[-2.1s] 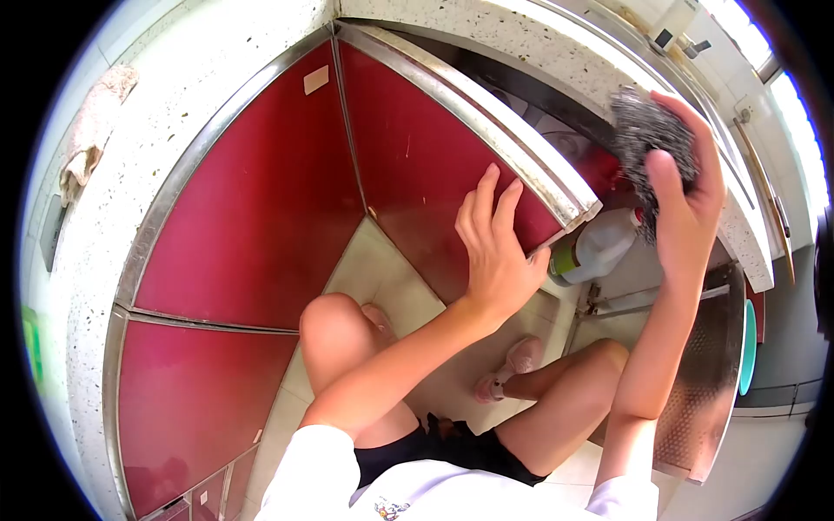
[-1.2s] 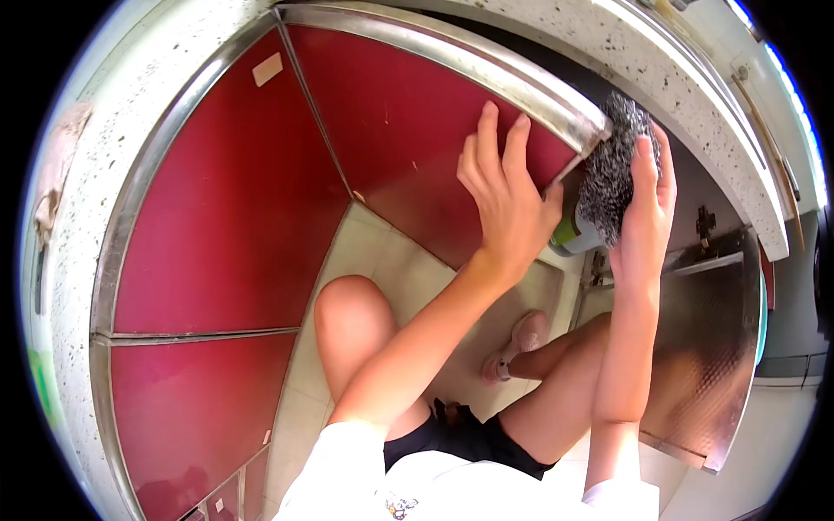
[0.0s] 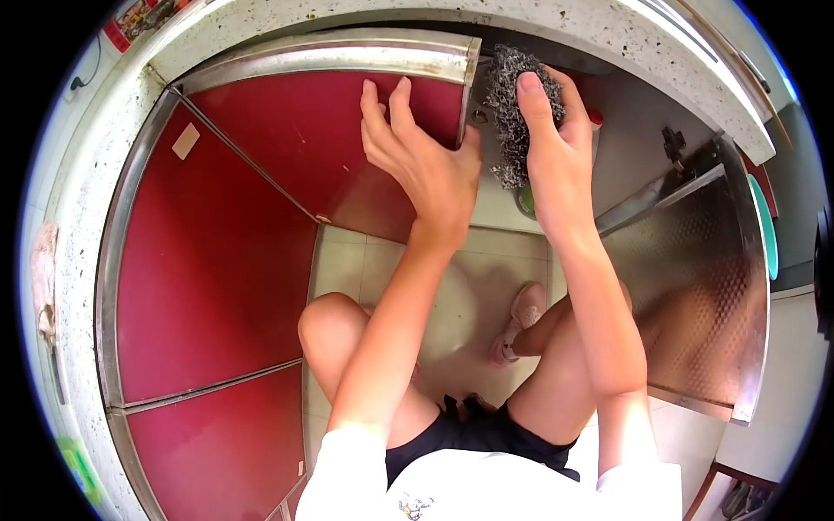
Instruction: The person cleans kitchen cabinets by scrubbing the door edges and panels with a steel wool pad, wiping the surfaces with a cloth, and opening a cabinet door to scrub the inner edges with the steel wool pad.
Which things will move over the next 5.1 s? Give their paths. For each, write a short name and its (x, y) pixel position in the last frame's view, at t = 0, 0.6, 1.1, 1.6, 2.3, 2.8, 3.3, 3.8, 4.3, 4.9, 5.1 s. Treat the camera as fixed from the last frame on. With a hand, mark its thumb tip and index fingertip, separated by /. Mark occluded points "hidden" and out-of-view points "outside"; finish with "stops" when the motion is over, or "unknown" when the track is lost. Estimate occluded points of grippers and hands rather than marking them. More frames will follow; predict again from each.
steel wool pad: (517, 107) (507, 96) (523, 105) (469, 118) (483, 100) (392, 38) (395, 39) (369, 42) (340, 50) (478, 48) (440, 43)
red cabinet door: (336, 137) (342, 122) stops
left hand: (464, 127)/(403, 80) (472, 105)/(408, 64) (463, 127)/(445, 94) (436, 116)/(443, 105) (425, 120)/(436, 98) (363, 110)/(386, 98) (434, 141)/(397, 85) (419, 135)/(397, 85) (429, 139)/(399, 88) (413, 136)/(415, 97) (417, 134)/(420, 100)
right hand: (521, 72)/(520, 68) (500, 75)/(524, 67) (513, 90)/(527, 81) (475, 143)/(493, 89) (480, 113)/(501, 87) (392, 53)/(411, 37) (407, 50)/(422, 33) (389, 51)/(396, 32) (366, 57)/(367, 37) (478, 63)/(496, 23) (439, 61)/(453, 35)

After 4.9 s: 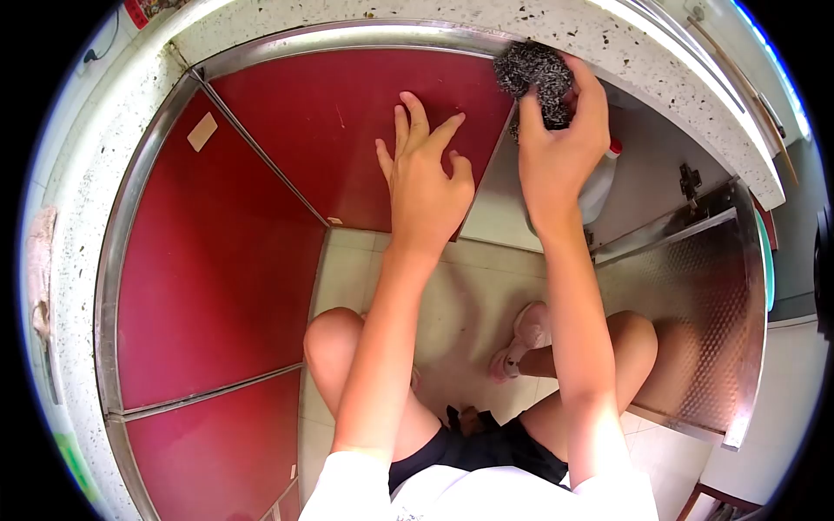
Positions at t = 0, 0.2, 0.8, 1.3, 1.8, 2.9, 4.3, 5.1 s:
steel wool pad: (536, 78) (496, 65) (480, 61) (442, 53) (453, 56) (542, 76) stops
left hand: (452, 156)/(457, 115) (457, 155)/(462, 119) (473, 151)/(455, 121) (462, 156)/(460, 126) (463, 156)/(462, 125) (477, 155)/(475, 125) (477, 163)/(475, 133) unknown
right hand: (532, 92)/(558, 56) (492, 84)/(510, 60) (477, 73)/(480, 49) (454, 71)/(461, 47) (473, 69)/(475, 50) (554, 91)/(557, 70) (539, 117)/(545, 82) (558, 98)/(558, 67)

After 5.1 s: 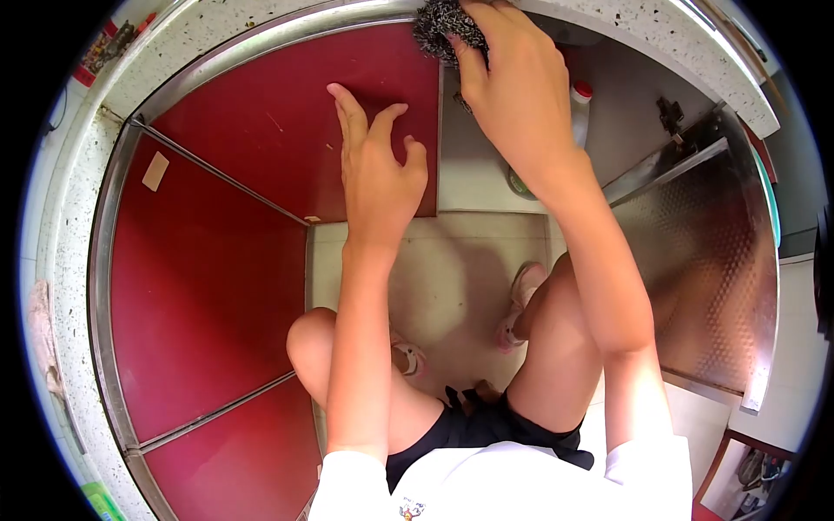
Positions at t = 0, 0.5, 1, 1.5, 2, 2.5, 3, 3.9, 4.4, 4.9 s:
steel wool pad: (446, 30) (444, 31) (441, 42) (442, 33) (450, 34) (449, 34) (444, 34) (470, 38) (454, 39) (451, 47)
right hand: (472, 43)/(463, 8) (463, 51)/(461, 20) (457, 58)/(455, 24) (459, 47)/(455, 12) (462, 58)/(460, 11) (464, 47)/(455, 2) (459, 53)/(448, 11) (462, 16)/(490, 10) (450, 4)/(467, 6) outside

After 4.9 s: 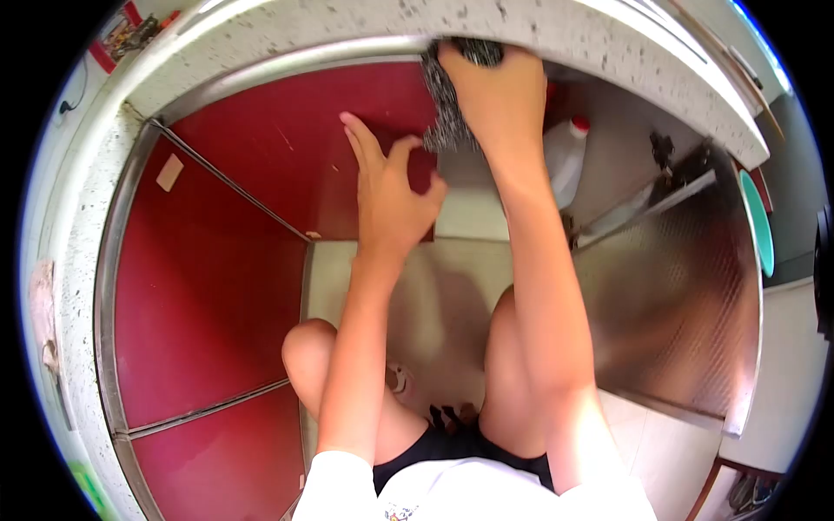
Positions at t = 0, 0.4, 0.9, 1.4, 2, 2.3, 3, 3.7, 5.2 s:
steel wool pad: (451, 86) (452, 86) (450, 85) (449, 80) (477, 81) (476, 76) (452, 68) (476, 76) (453, 118)
left hand: (434, 172)/(411, 141) (433, 174)/(410, 143) (424, 173)/(413, 144) (417, 172)/(411, 145) (416, 175)/(410, 150) (417, 174)/(411, 148) (409, 175)/(404, 149) (412, 172)/(407, 146) (415, 155)/(424, 121)
right hand: (446, 39)/(469, 36) (445, 48)/(465, 44) (444, 46)/(458, 50) (442, 41)/(465, 32) (468, 64)/(496, 66) (457, 57)/(485, 47) (437, 71)/(461, 46) (489, 93)/(491, 58) (444, 118)/(462, 98)

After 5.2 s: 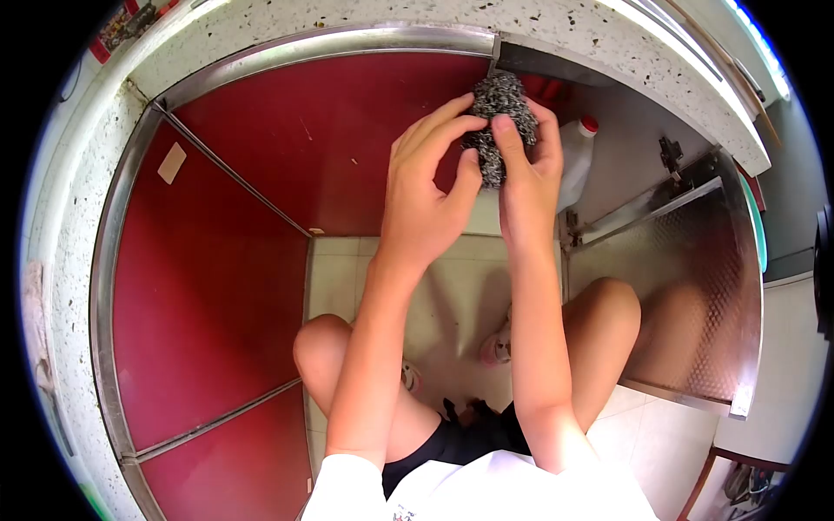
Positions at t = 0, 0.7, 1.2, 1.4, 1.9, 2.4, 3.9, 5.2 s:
steel wool pad: (502, 117) (330, 59) (288, 69) (392, 58) (306, 67) (237, 95) (385, 76) (201, 108)
left hand: (464, 152)/(475, 118) (308, 150)/(313, 127) (271, 174)/(277, 154) (254, 185)/(254, 163) (243, 202)/(235, 184) (237, 201)/(233, 185) (180, 242)/(180, 230) (181, 246)/(180, 235)
right hand: (497, 117)/(509, 98) (346, 70)/(342, 40) (300, 82)/(304, 53) (379, 55)/(407, 40) (303, 75)/(325, 48) (237, 89)/(264, 64) (400, 79)/(402, 41) (216, 108)/(210, 97)

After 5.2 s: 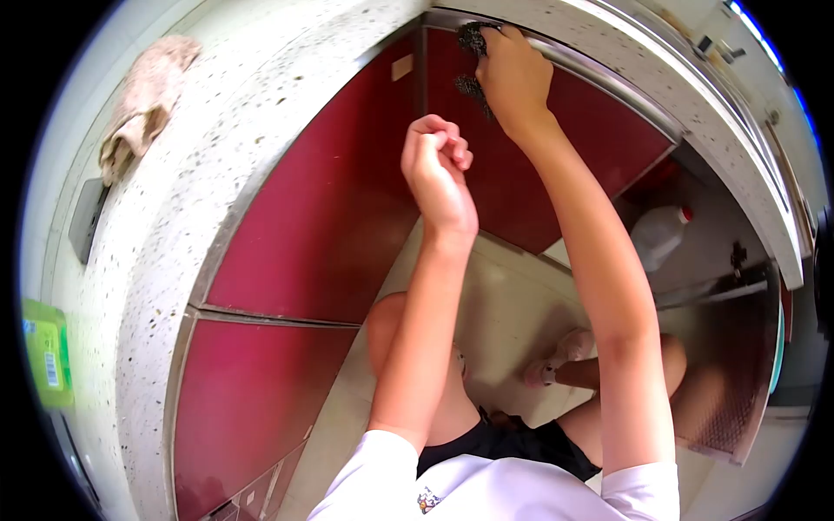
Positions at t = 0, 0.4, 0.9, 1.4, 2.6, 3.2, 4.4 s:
steel wool pad: (473, 46) (460, 51) (456, 48) (462, 41) (568, 83) (681, 203) (679, 163)
left hand: (440, 131)/(444, 122) (440, 133)/(444, 124) (434, 133)/(440, 125) (456, 128)/(462, 122) (485, 123)/(499, 122) (528, 151)/(537, 162) (574, 214)/(584, 209)
right hand: (486, 55)/(487, 44) (470, 63)/(474, 47) (471, 58)/(469, 46) (475, 48)/(478, 34) (576, 89)/(588, 75) (691, 185)/(686, 180) (678, 160)/(689, 142)

